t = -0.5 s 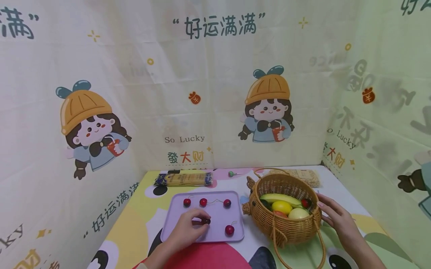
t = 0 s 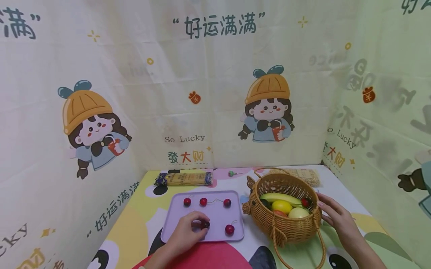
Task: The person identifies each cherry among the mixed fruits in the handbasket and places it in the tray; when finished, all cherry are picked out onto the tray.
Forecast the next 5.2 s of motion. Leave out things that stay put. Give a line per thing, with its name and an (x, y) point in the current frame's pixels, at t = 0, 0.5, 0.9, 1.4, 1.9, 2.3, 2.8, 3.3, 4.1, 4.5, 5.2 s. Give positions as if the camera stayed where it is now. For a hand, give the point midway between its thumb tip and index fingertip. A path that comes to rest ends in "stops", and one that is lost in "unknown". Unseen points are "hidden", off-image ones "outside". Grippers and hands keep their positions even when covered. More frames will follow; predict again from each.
red cherry: (305, 202) (305, 202) (305, 202) (305, 202) (305, 202) (305, 202) hidden hidden hidden (285, 192) (250, 202)
left hand: (208, 229) (208, 228) (222, 216) (258, 199) (287, 193) (301, 199) (311, 205) (311, 210) (296, 199) (292, 198) (254, 206)

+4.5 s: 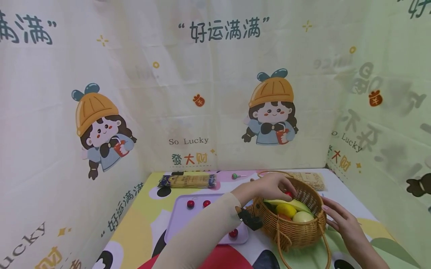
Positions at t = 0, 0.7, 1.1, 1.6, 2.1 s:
red cherry: (289, 195) (254, 204) (208, 217) (189, 224) (185, 224)
left hand: (296, 201) (258, 208) (211, 220) (192, 228) (187, 227)

